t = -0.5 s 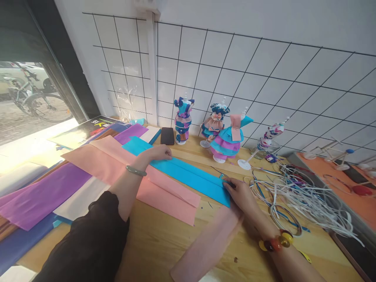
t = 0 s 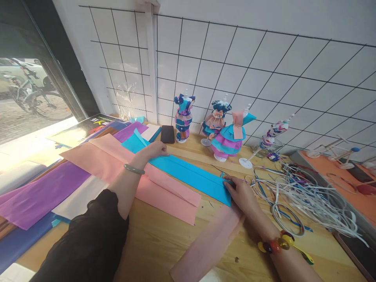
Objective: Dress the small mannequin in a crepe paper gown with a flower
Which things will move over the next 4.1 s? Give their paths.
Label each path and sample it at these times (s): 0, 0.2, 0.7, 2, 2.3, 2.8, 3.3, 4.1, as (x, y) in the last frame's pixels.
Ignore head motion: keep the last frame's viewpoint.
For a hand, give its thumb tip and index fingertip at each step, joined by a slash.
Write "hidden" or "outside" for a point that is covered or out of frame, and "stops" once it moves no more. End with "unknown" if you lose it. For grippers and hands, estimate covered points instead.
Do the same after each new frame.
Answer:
turquoise crepe paper strip: (173, 166) (173, 166) (172, 166) (181, 169) (191, 173) stops
left hand: (170, 155)/(163, 155) (170, 155)/(163, 155) (170, 156)/(162, 155) (168, 159)/(166, 156) (165, 160)/(166, 156) (160, 157)/(161, 156) stops
right hand: (227, 183)/(223, 178) (226, 182)/(223, 178) (226, 182)/(223, 178) (238, 176)/(237, 175) (247, 178)/(245, 176) (247, 179)/(245, 178) (247, 177)/(246, 178) (245, 176)/(248, 184)

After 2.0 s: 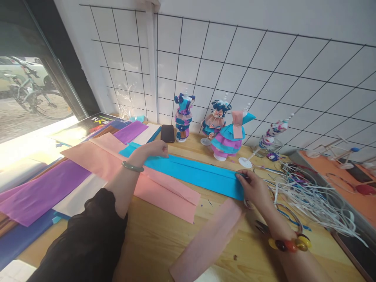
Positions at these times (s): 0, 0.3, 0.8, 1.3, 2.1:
turquoise crepe paper strip: (181, 168) (190, 172) stops
left hand: (168, 158)/(166, 155) (165, 159)/(166, 155) (160, 156)/(161, 155) (161, 157)/(161, 154) (159, 156)/(156, 154)
right hand: (238, 175)/(236, 175) (247, 177)/(245, 175) (247, 178)/(244, 177) (246, 176)/(246, 178) (245, 175)/(247, 183)

